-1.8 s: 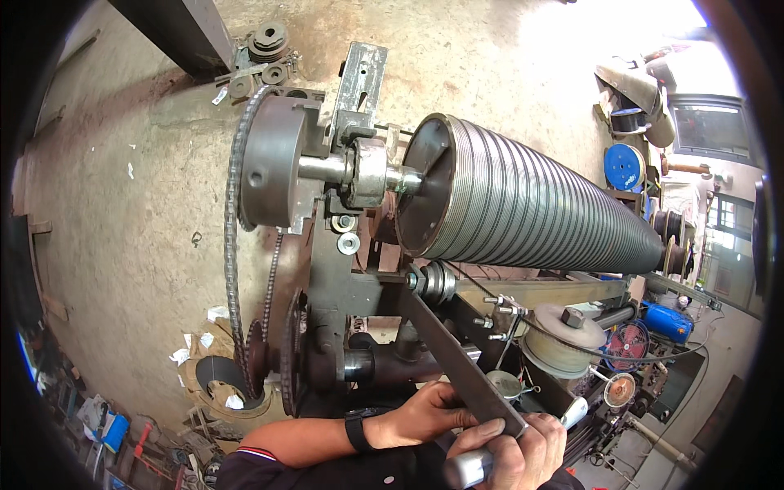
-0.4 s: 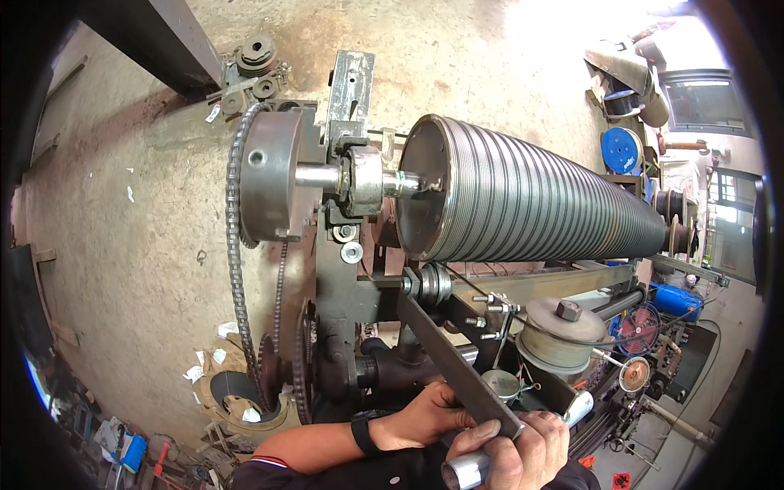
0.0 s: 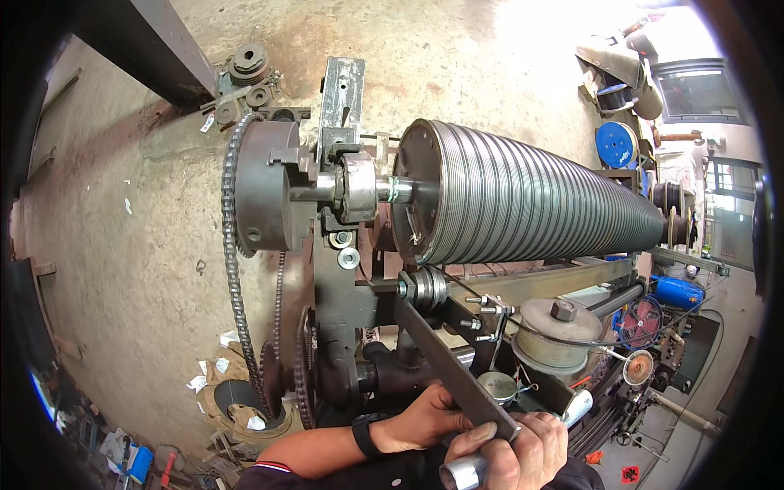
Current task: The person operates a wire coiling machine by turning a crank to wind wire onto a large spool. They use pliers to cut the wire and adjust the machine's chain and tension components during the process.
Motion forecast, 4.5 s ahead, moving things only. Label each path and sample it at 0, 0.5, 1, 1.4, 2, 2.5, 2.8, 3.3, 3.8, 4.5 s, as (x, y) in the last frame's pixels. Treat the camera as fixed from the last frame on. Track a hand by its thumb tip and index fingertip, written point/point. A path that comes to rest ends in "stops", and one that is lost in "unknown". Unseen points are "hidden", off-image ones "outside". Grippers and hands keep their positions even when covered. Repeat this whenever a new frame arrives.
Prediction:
left hand: (473, 420)/(489, 411) (474, 425)/(487, 408) (472, 427)/(487, 409) (473, 422)/(488, 410) (473, 420)/(490, 407) (476, 427)/(492, 412) (477, 428)/(495, 411) (467, 432)/(487, 426) (445, 416)/(462, 413) (469, 392)/(481, 372)
right hand: (502, 420)/(505, 436) (501, 421)/(503, 437) (502, 423)/(502, 438) (502, 424)/(504, 437) (504, 424)/(506, 438) (502, 424)/(508, 440) (504, 424)/(508, 440) (504, 425)/(506, 437) (492, 428)/(496, 439) (487, 419)/(495, 430)

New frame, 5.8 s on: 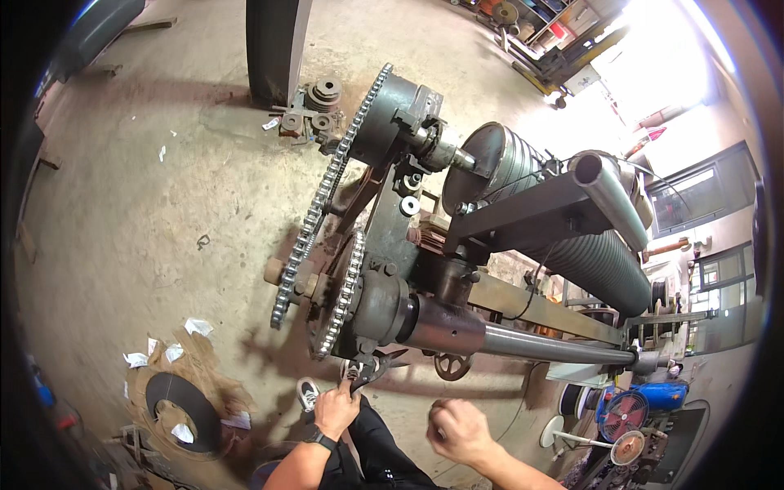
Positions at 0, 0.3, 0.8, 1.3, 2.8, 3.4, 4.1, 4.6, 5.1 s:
green-handled snips: (365, 371) (344, 394) (377, 446) (423, 406) (423, 293) (432, 284) (446, 284) (445, 281) (439, 293)
serrated metal wire: (612, 157) (612, 157) (612, 157) (612, 157) (641, 143) (636, 136) (634, 137) (628, 121) (627, 105)
left hand: (357, 392)/(348, 388) (336, 419)/(326, 418) (357, 485)/(360, 481) (430, 455)/(401, 393) (492, 154)/(466, 144) (464, 168)/(461, 182) (462, 175)/(465, 185) (452, 167)/(453, 177) (444, 159)/(441, 162)
right hand: (434, 423)/(434, 417) (429, 436)/(433, 430) (410, 465)/(406, 434) (428, 466)/(420, 418) (447, 329)/(396, 294) (436, 317)/(421, 315) (456, 302)/(430, 283) (451, 295)/(432, 278) (454, 335)/(425, 308)

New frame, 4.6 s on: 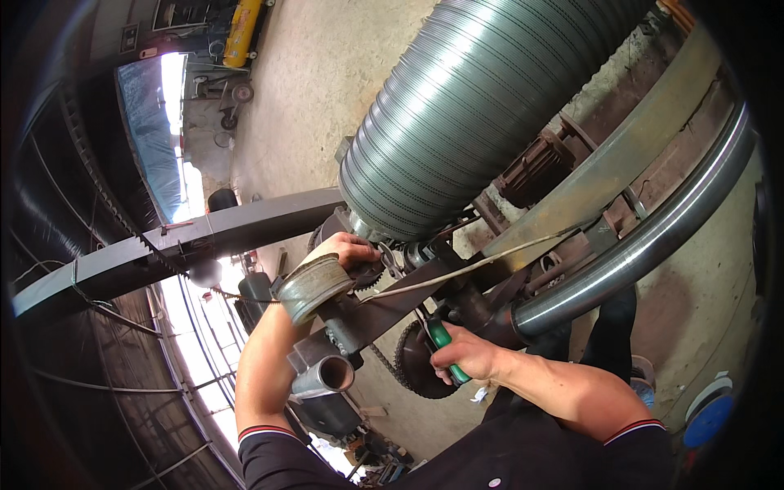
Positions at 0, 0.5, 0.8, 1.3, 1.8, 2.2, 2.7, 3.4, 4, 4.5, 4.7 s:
wire guide arm with pulley and steel handle: (358, 318) (358, 318) (358, 318) (358, 318) (366, 338) (378, 326) (379, 334) (370, 340) stops
green-handled snips: (439, 334) (444, 343) (524, 383) (517, 343) hidden hidden hidden hidden hidden hidden hidden
serrated metal wire: (218, 290) (213, 311) (311, 271) (255, 273) (307, 286) (262, 306) stops
left hand: (364, 274)/(379, 259) (357, 279)/(368, 259) (361, 244)/(371, 246) (358, 239)/(382, 220) (390, 227)/(393, 239) (373, 279)/(393, 294) (396, 379)/(403, 361) (390, 374)/(393, 369) (382, 375)/(382, 362) (392, 373)/(395, 366) (394, 373)/(397, 364)
right hand: (427, 362)/(424, 348) (453, 380)/(455, 347) (567, 398)/(555, 365) (541, 355)/(526, 330) (356, 370)/(307, 336) (361, 375)/(322, 325) (354, 401)/(327, 325) (329, 400)/(325, 329) (332, 386)/(321, 330) stops

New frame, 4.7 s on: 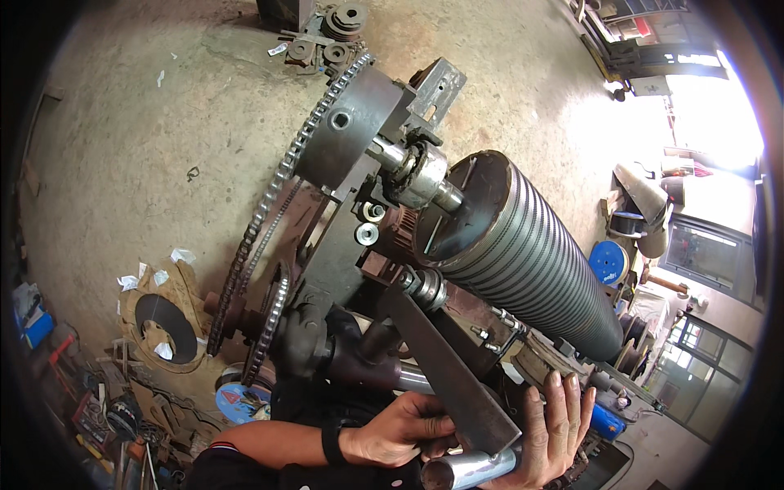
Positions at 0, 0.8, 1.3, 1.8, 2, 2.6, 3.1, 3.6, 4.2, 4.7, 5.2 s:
wire guide arm with pulley and steel handle: (474, 386) (481, 392) (446, 360) (470, 348) (475, 358) (487, 382) (503, 429) (499, 444) (507, 439) (504, 436) (500, 436)
serrated metal wire: (611, 397) (611, 397) (611, 397) (611, 397) (619, 396) (615, 415) (584, 475) outside (580, 444) (582, 438) (583, 430)
left hand: (448, 422)/(470, 418) outside/(486, 488) (431, 384)/(469, 329) (436, 392)/(521, 323) (445, 401)/(535, 336) (460, 419)/(562, 368) (463, 467)/(557, 438) (483, 485)/(542, 463) (499, 485)/(553, 467) stops
right hand: (480, 447)/(536, 387) (490, 414)/(580, 380) (457, 399)/(577, 391) (542, 434)/(567, 413) (598, 392)/(587, 357) (589, 403)/(587, 391) (566, 454)/(574, 453) (594, 366)/(573, 366) (512, 337)/(505, 342) (509, 323)/(500, 331) (506, 311)/(500, 319)

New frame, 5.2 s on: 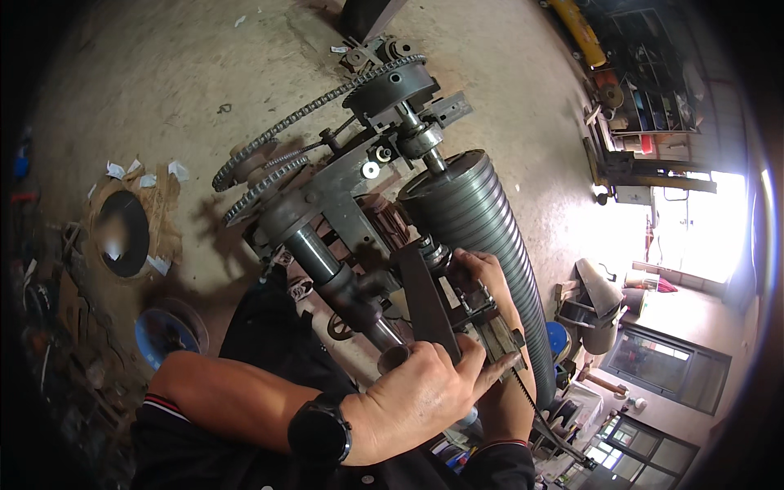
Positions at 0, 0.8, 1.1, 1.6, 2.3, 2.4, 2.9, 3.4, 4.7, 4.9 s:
wire guide arm with pulley and steel handle: (451, 337) (461, 349) (463, 355) (457, 349) (465, 348) (469, 349) (483, 373) (496, 388) (519, 432) (521, 436)
serrated metal wire: (527, 394) (497, 381) (486, 366) (471, 331) (545, 390) (558, 399) (592, 427) (588, 462) (540, 432) (536, 448)
left hand: (455, 380)/(511, 345) (431, 364)/(481, 327) (408, 373)/(483, 315) (400, 379)/(470, 290) (421, 373)/(486, 296) (426, 379)/(485, 301) (448, 400)/(499, 335) (468, 412)/(513, 361) (504, 448)/(530, 417) (505, 455)/(530, 423)
right hand: (462, 255)/(456, 266) (448, 269)/(453, 244) (446, 266)/(451, 242) (431, 247)/(437, 230) (550, 477)/(587, 437) (556, 489)/(595, 449) outside outside outside (564, 482)/(570, 476)

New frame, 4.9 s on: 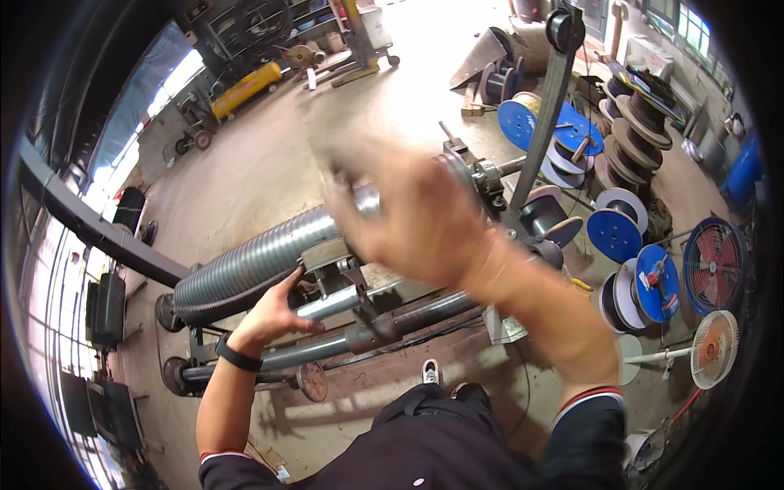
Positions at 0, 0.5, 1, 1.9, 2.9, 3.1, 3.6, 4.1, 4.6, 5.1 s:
wire guide arm with pulley and steel handle: (334, 284) (405, 265) (440, 254) (443, 259) (501, 223) (509, 217) (510, 216) (525, 202) (532, 194) (535, 191)
serrated metal wire: (233, 298) (249, 321) (366, 272) (361, 287) (449, 235) (460, 226) (464, 219) (487, 199) (500, 185) (508, 178)
left hand: (325, 328)/(307, 269) (394, 316)/(372, 254) (434, 312)/(393, 254) (437, 321)/(384, 266) (514, 276)/(451, 225) (522, 271)/(464, 217) (526, 264)/(458, 216) (545, 244)/(478, 201) (546, 234)/(493, 189) (553, 227)/(498, 190)
right hand: (333, 187)/(340, 156) (410, 285)/(421, 273) (451, 279)/(459, 264) (463, 275)/(474, 267) (526, 235)/(537, 235) (534, 226)/(543, 227) (538, 223)/(547, 225) (550, 209)/(554, 208) (552, 202)/(556, 199) (555, 197)/(559, 197)

